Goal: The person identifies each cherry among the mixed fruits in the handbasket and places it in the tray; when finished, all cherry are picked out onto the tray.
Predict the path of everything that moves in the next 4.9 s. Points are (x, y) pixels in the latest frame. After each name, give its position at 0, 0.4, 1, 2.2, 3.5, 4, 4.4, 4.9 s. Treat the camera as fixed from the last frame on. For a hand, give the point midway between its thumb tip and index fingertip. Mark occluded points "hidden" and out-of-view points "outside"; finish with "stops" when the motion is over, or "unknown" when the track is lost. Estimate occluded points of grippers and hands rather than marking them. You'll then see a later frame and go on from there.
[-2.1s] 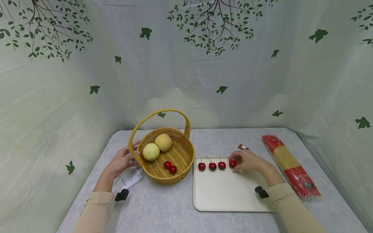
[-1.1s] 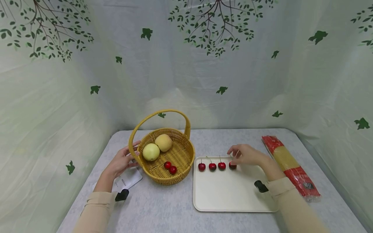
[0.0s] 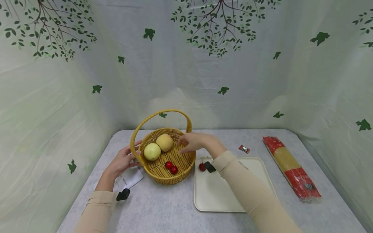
red cherry: (168, 165) (168, 165) (168, 165) (168, 165) hidden (175, 150) (183, 148) (202, 145)
right hand: (173, 150) (164, 154) (161, 159) (161, 162) (163, 159) (170, 154) (176, 151) (195, 148)

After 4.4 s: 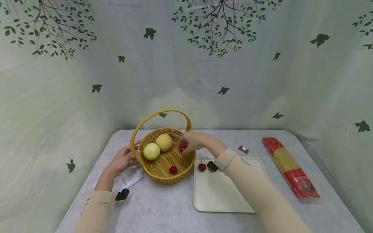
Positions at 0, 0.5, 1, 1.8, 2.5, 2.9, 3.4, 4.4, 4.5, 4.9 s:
red cherry: (182, 148) (202, 146) (224, 148) (242, 162) stops
right hand: (175, 151) (195, 148) (217, 151) (235, 165) (234, 166) (236, 164) (220, 153) (172, 153) (169, 154) (163, 158)

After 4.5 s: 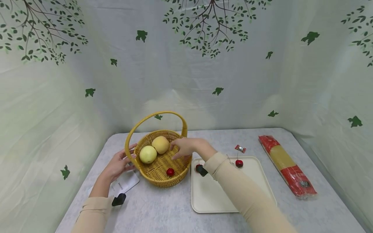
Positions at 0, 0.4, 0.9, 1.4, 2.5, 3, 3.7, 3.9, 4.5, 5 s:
red cherry: (170, 172) (170, 172) (170, 172) (168, 170) (163, 166) (163, 167) (168, 161) (169, 159) (173, 154) (179, 153)
right hand: (165, 156) (159, 161) (159, 165) (155, 168) (156, 166) (158, 168) (161, 163) (163, 160) (168, 157) (173, 155)

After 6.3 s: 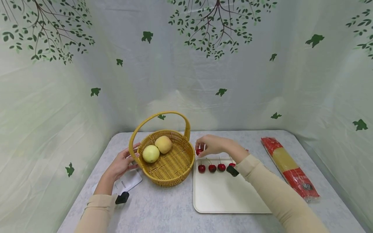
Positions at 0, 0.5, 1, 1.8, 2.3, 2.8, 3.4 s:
red cherry: (199, 152) (211, 151) (226, 153) (248, 159) (253, 163) stops
right hand: (193, 155) (204, 154) (219, 156) (240, 161) (245, 166) stops

